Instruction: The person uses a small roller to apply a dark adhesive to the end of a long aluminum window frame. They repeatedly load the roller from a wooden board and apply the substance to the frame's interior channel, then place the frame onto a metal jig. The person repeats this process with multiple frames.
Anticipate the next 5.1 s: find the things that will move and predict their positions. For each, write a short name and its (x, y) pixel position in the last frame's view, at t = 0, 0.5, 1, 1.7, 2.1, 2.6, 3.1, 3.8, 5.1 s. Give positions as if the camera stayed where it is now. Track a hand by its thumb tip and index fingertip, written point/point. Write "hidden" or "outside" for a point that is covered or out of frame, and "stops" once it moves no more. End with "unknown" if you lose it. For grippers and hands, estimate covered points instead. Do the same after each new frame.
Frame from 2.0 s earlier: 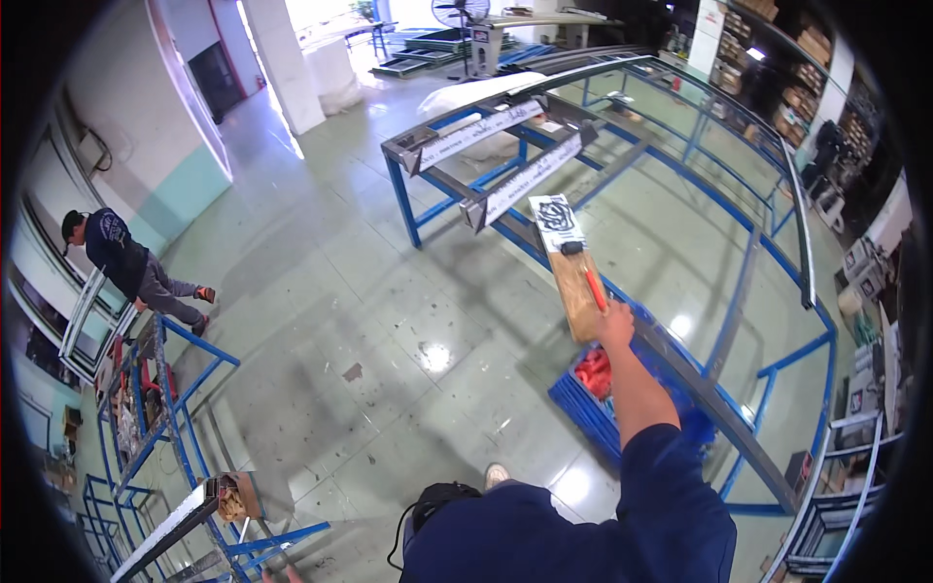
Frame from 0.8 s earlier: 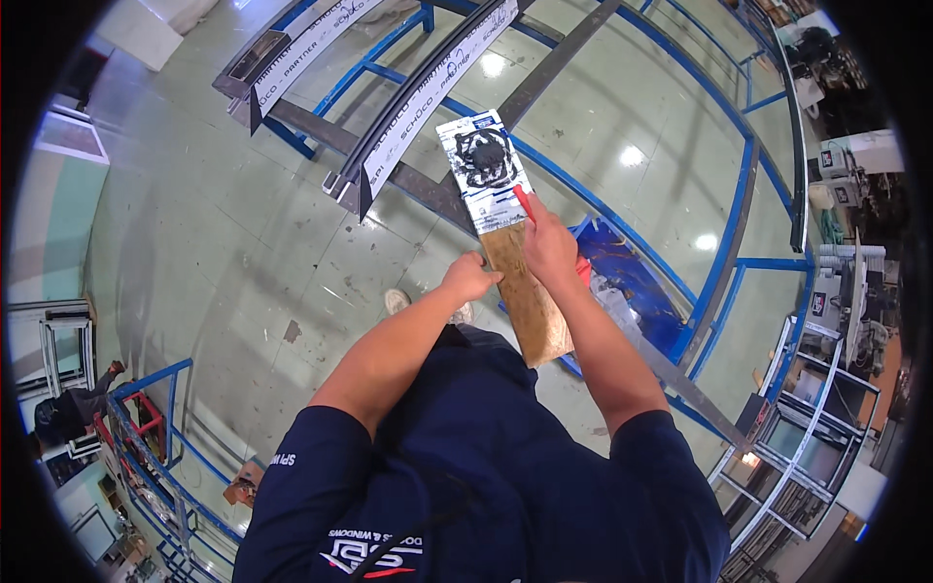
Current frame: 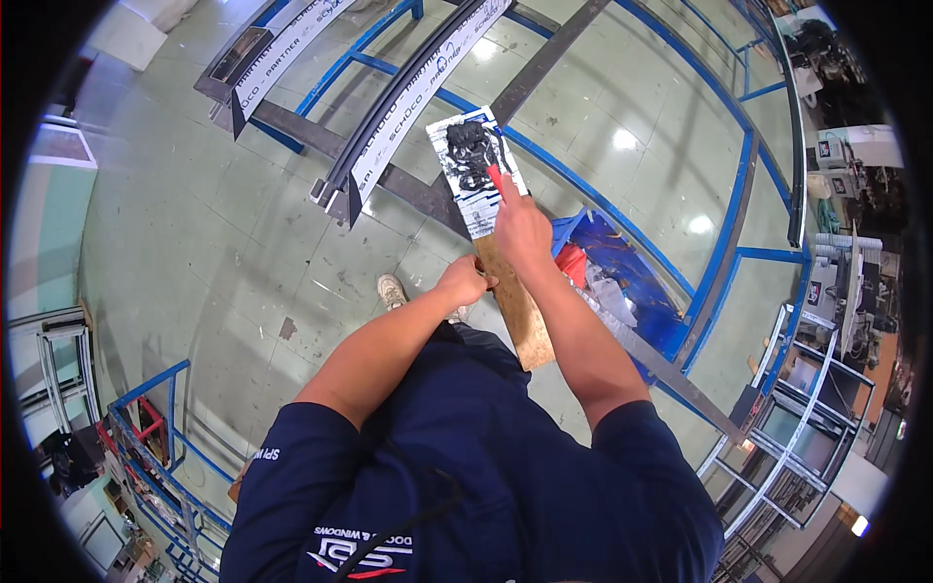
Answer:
small red-handled roller: (493, 169) (494, 206) (517, 217) (532, 215) (515, 173) (501, 173) (526, 232) (527, 217) outside
left hand: (495, 282)/(483, 274) (496, 283)/(486, 274) (494, 280)/(484, 272) (494, 279)/(486, 275) (494, 281)/(483, 274) (495, 281)/(485, 272) (495, 282)/(483, 269) (367, 338)/(348, 333) outside
right hand: (505, 206)/(510, 176) (505, 248)/(512, 216) (530, 256)/(536, 227) (542, 256)/(549, 227) (525, 210)/(534, 181) (511, 210)/(518, 179) (540, 269)/(545, 247) (556, 252)/(536, 230) outside/(356, 580)

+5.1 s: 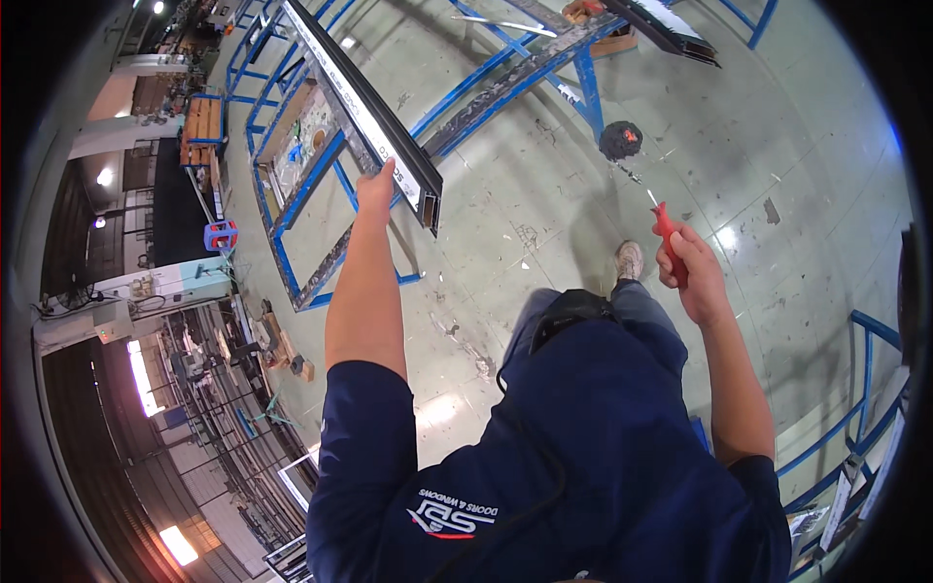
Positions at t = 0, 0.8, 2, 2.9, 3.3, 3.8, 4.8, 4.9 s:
small red-handled roller: (656, 204) (479, 226) (450, 239) (430, 247) (437, 238) (441, 260) (444, 264) (450, 268)
long dark aluminum frame profile with white film: (347, 95) (313, 125) (326, 142) (335, 142) stops
left hand: (393, 161)/(379, 174) (396, 142)/(401, 143) (384, 143)/(394, 145) stops
right hand: (676, 230)/(656, 230) (482, 253)/(487, 242) (454, 266)/(465, 252) (436, 272)/(445, 259) (445, 268)/(452, 256) (448, 285)/(455, 273) (454, 293)/(461, 281) (457, 294)/(464, 282)

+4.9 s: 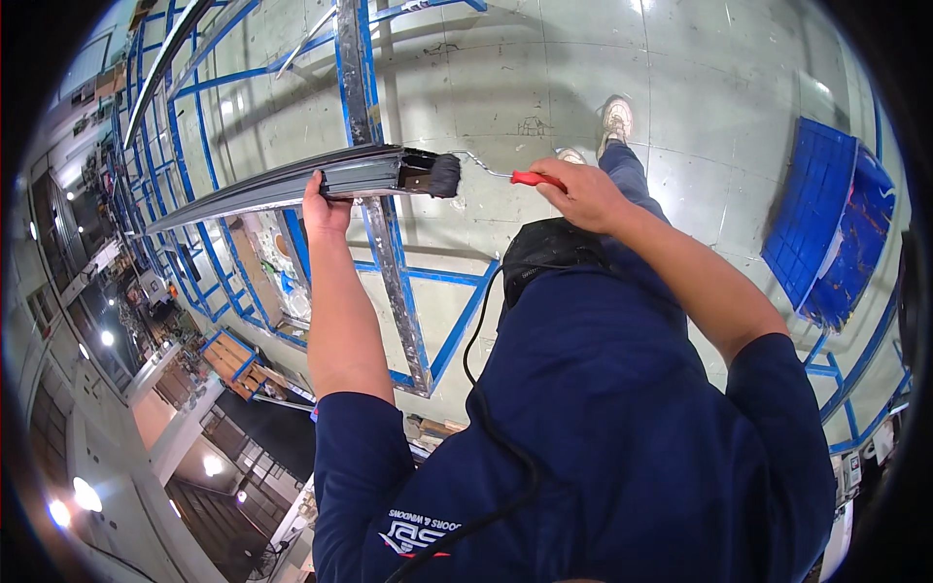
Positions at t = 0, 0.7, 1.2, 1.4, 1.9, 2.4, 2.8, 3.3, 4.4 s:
small red-handled roller: (507, 175) (502, 153) (515, 148) (509, 152) (500, 157) (471, 161) (471, 181) (486, 184) (478, 170)
right hand: (545, 188)/(537, 172) (537, 168)/(530, 155) (551, 160)/(542, 147) (545, 165)/(539, 152) (537, 171)/(529, 158) (512, 176)/(501, 157) (513, 194)/(502, 176) (527, 194)/(516, 177) (520, 186)/(511, 169)

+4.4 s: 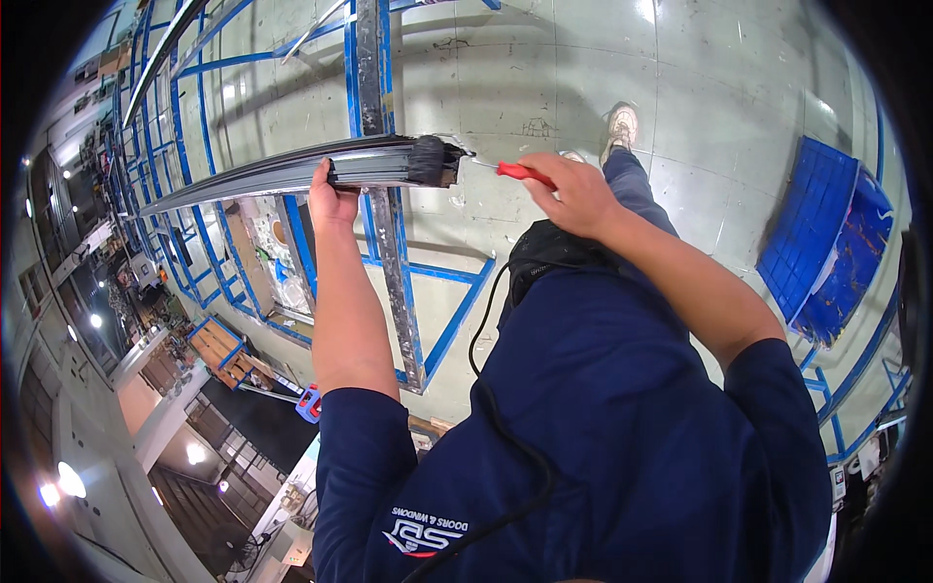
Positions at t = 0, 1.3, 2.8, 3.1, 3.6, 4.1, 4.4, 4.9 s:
small red-handled roller: (493, 166) (642, 77) hidden hidden hidden hidden hidden hidden
long dark aluminum frame profile with white film: (265, 175) (267, 185) (211, 157) stops
long dark aluminum frame profile with white film and studs: (160, 51) (160, 51) (160, 51) outside hidden hidden hidden hidden
left hand: (324, 160)/(332, 153) (333, 163)/(346, 158) outside outside outside outside unknown
right hand: (534, 185)/(526, 167) (671, 109)/(667, 95) unknown

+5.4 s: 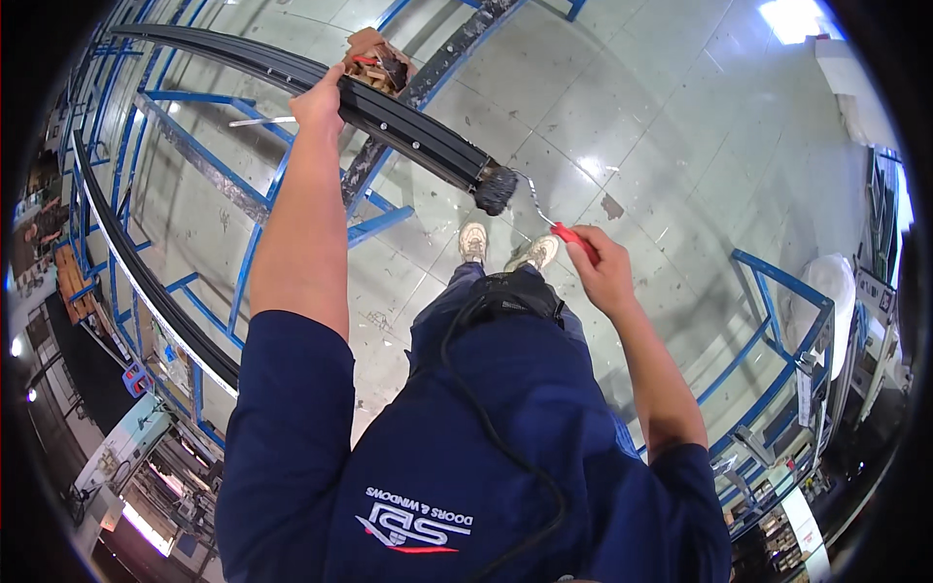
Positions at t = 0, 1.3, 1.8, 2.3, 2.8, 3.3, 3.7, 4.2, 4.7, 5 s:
small red-handled roller: (551, 223) (510, 216) (537, 239) (548, 250) (539, 245) (533, 219) (532, 203) (550, 217) (546, 230) (539, 242)
long dark aluminum frame profile with white film and studs: (277, 69) (285, 73) (291, 78) stops
right hand: (572, 245)/(572, 232) (530, 243)/(536, 229) (554, 261)/(558, 250) (561, 270)/(567, 261) (553, 268)/(559, 258) (548, 245)/(551, 237) (548, 233)/(552, 225) (562, 240)/(566, 234) (553, 257)/(556, 252) (547, 267)/(551, 261)

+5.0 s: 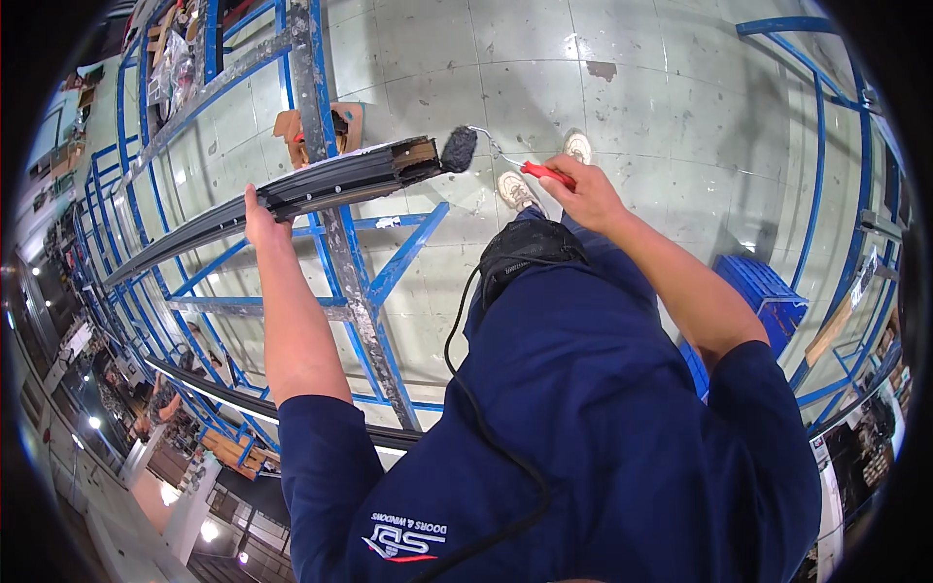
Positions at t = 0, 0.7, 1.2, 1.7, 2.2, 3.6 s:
small red-handled roller: (518, 165) (504, 177) (484, 184) (471, 189) (445, 192) (548, 157)
right hand: (542, 182)/(545, 172) (539, 189)/(538, 177) (513, 191)/(511, 177) (507, 197)/(505, 182) (488, 199)/(485, 183) (580, 178)/(578, 167)

